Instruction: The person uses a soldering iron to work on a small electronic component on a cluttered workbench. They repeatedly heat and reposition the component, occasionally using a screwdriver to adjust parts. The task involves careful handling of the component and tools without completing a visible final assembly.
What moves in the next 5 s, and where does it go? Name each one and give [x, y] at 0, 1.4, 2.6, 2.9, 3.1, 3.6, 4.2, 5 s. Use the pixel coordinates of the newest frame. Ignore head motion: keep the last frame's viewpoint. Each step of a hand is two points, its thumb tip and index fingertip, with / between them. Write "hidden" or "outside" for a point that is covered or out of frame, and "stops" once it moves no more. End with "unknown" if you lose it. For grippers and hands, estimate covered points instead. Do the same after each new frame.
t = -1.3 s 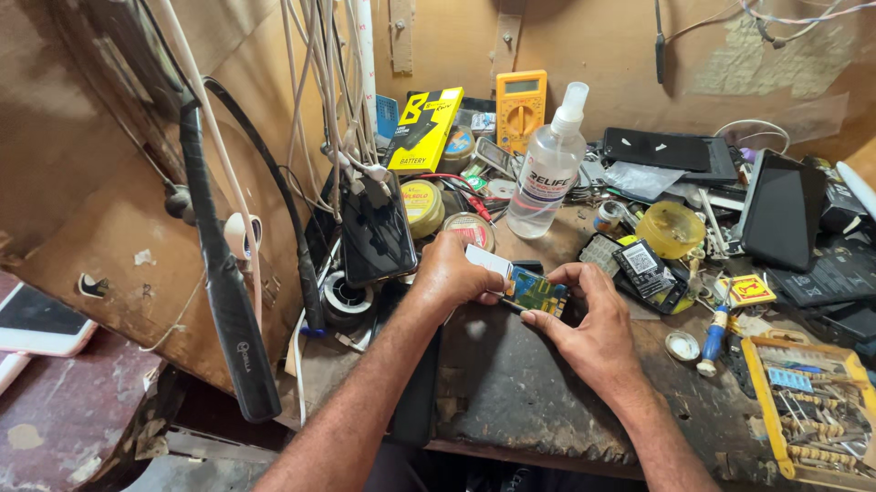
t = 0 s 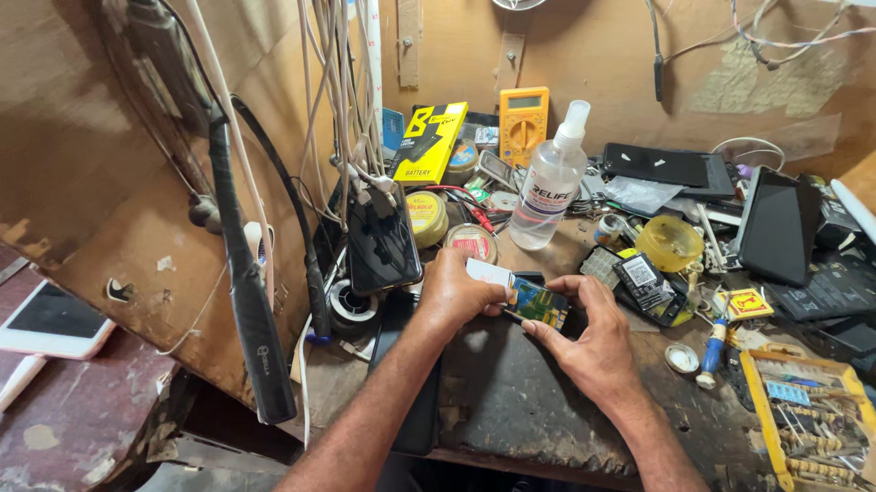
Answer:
small LCD screen with white back: [490, 276] [493, 274] [492, 274] [489, 273] [497, 273] [529, 290] [538, 320] [539, 325]
blue phone circuit board: [531, 299] [524, 295] [523, 294] [523, 294] [498, 284] stops
left hand: [507, 293]/[493, 282] [498, 290]/[483, 259] [494, 292]/[481, 271] [501, 292]/[483, 266] [513, 282]/[502, 258] [525, 284]/[543, 296] [523, 282]/[532, 288] [539, 311]/[537, 308]
right hand: [528, 326]/[554, 287] [528, 323]/[533, 280] [526, 323]/[532, 280] [526, 323]/[534, 278] [541, 309]/[555, 264] [557, 294]/[556, 280] [556, 309]/[554, 304] [563, 315]/[558, 308]

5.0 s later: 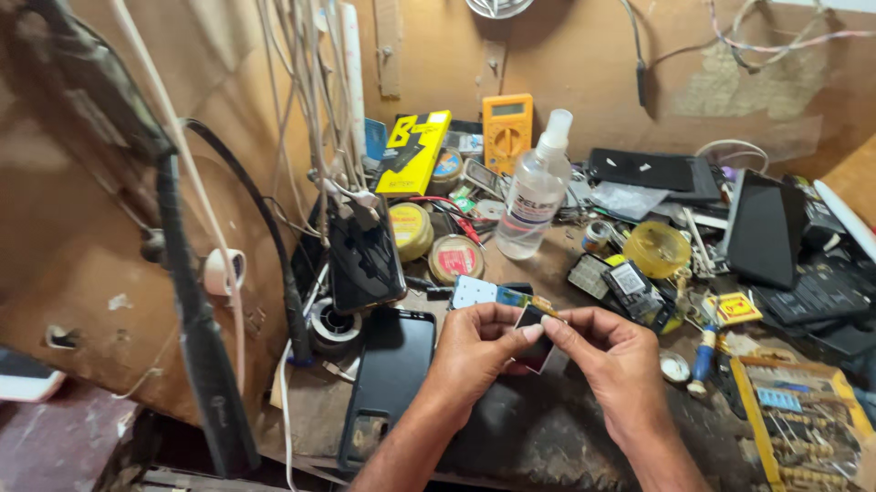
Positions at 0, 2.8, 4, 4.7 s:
small LCD screen with white back: [532, 338] [552, 353] stops
left hand: [532, 324]/[530, 319] [567, 349]/[527, 324] stops

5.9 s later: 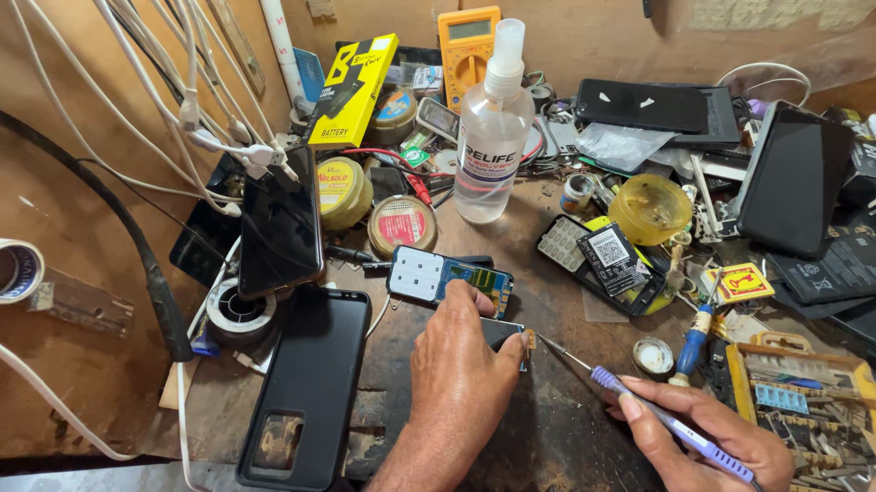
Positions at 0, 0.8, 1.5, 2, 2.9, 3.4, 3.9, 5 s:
small LCD screen with white back: [504, 338] [502, 338] [498, 338] [407, 317] [405, 274] stops
purple soldering iron: [654, 411] [655, 412] [667, 408] [610, 330] [525, 280] stops
left hand: [523, 337]/[479, 305] [523, 339]/[479, 306] [521, 344]/[485, 311] [433, 308]/[427, 297] [425, 286]/[406, 263] stops
right hand: [632, 408]/[634, 380] [632, 411]/[632, 382] [651, 402]/[651, 378] [562, 337]/[563, 292] [462, 325]/[482, 276] stops

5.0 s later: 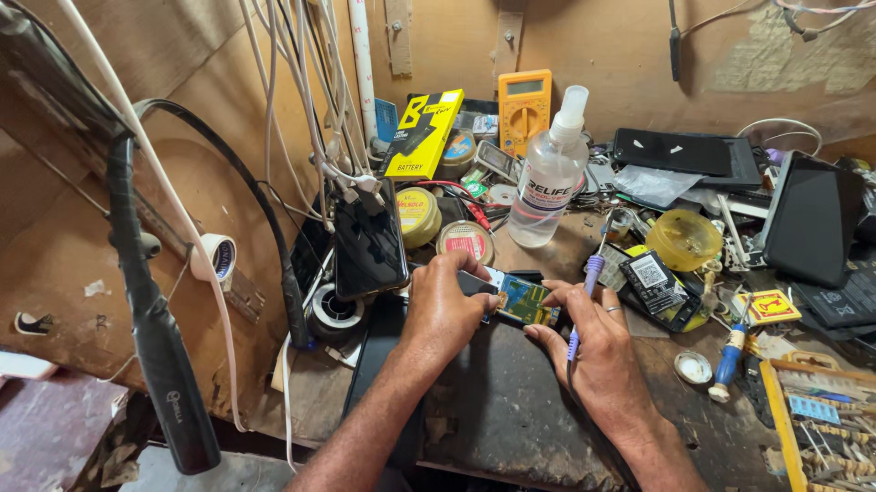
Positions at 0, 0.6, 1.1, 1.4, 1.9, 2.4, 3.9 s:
small LCD screen with white back: [476, 287] [477, 288] [459, 289] [511, 327] [524, 325] [503, 305] [478, 281]
blue phone circuit board: [516, 297] [517, 299] [510, 297] [501, 285] [501, 285] [501, 285] [514, 297]
purple soldering iron: [587, 294] [588, 295] [616, 306] [623, 335] [633, 344] [625, 331] [586, 294]
left hand: [494, 302]/[481, 279] [495, 302]/[481, 279] [480, 297]/[472, 280] [516, 346]/[521, 324] [527, 368]/[520, 299] [521, 306]/[521, 299] [486, 297]/[470, 280]
right hand: [530, 334]/[549, 291] [531, 333]/[548, 294] [549, 322]/[570, 302] [565, 327]/[566, 327] [572, 331]/[590, 324] [563, 324]/[579, 322] [526, 323]/[549, 298]

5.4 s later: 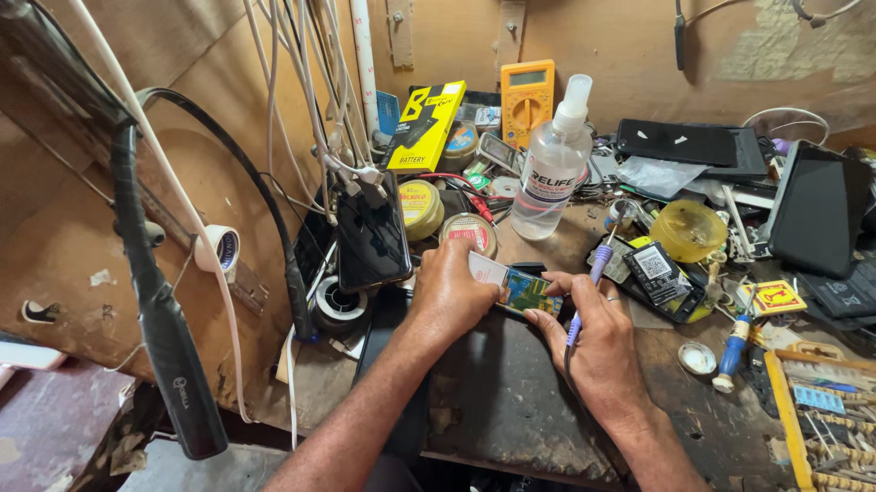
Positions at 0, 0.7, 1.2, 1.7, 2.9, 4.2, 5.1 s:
purple soldering iron: [590, 287] [590, 287] [592, 288] [592, 286] [597, 287] [601, 329] [596, 342]
right hand: [531, 315]/[554, 291] [531, 315]/[553, 286] [531, 316]/[555, 290] [532, 315]/[556, 289] [534, 312]/[560, 288] [584, 331]/[583, 303] [575, 341]/[578, 321]

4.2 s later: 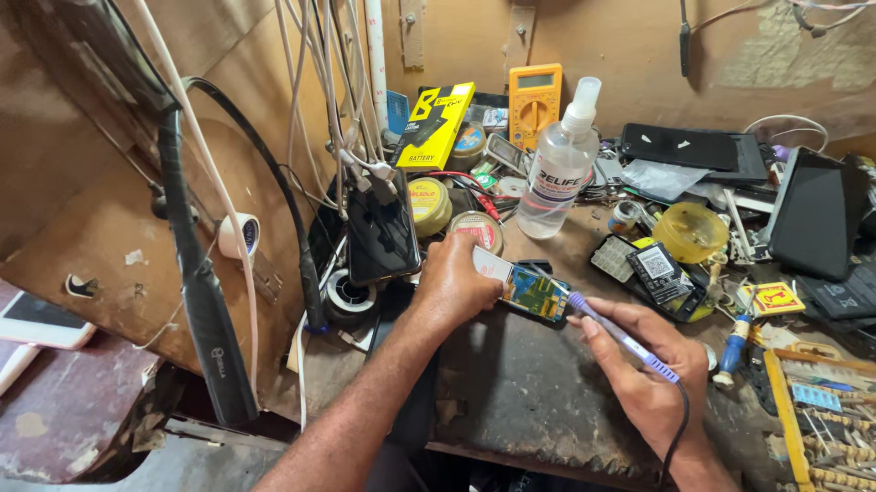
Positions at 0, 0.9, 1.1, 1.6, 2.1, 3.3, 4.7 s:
purple soldering iron: [606, 325] [602, 339] stops
right hand: [590, 327]/[589, 300] [580, 337]/[584, 317] stops

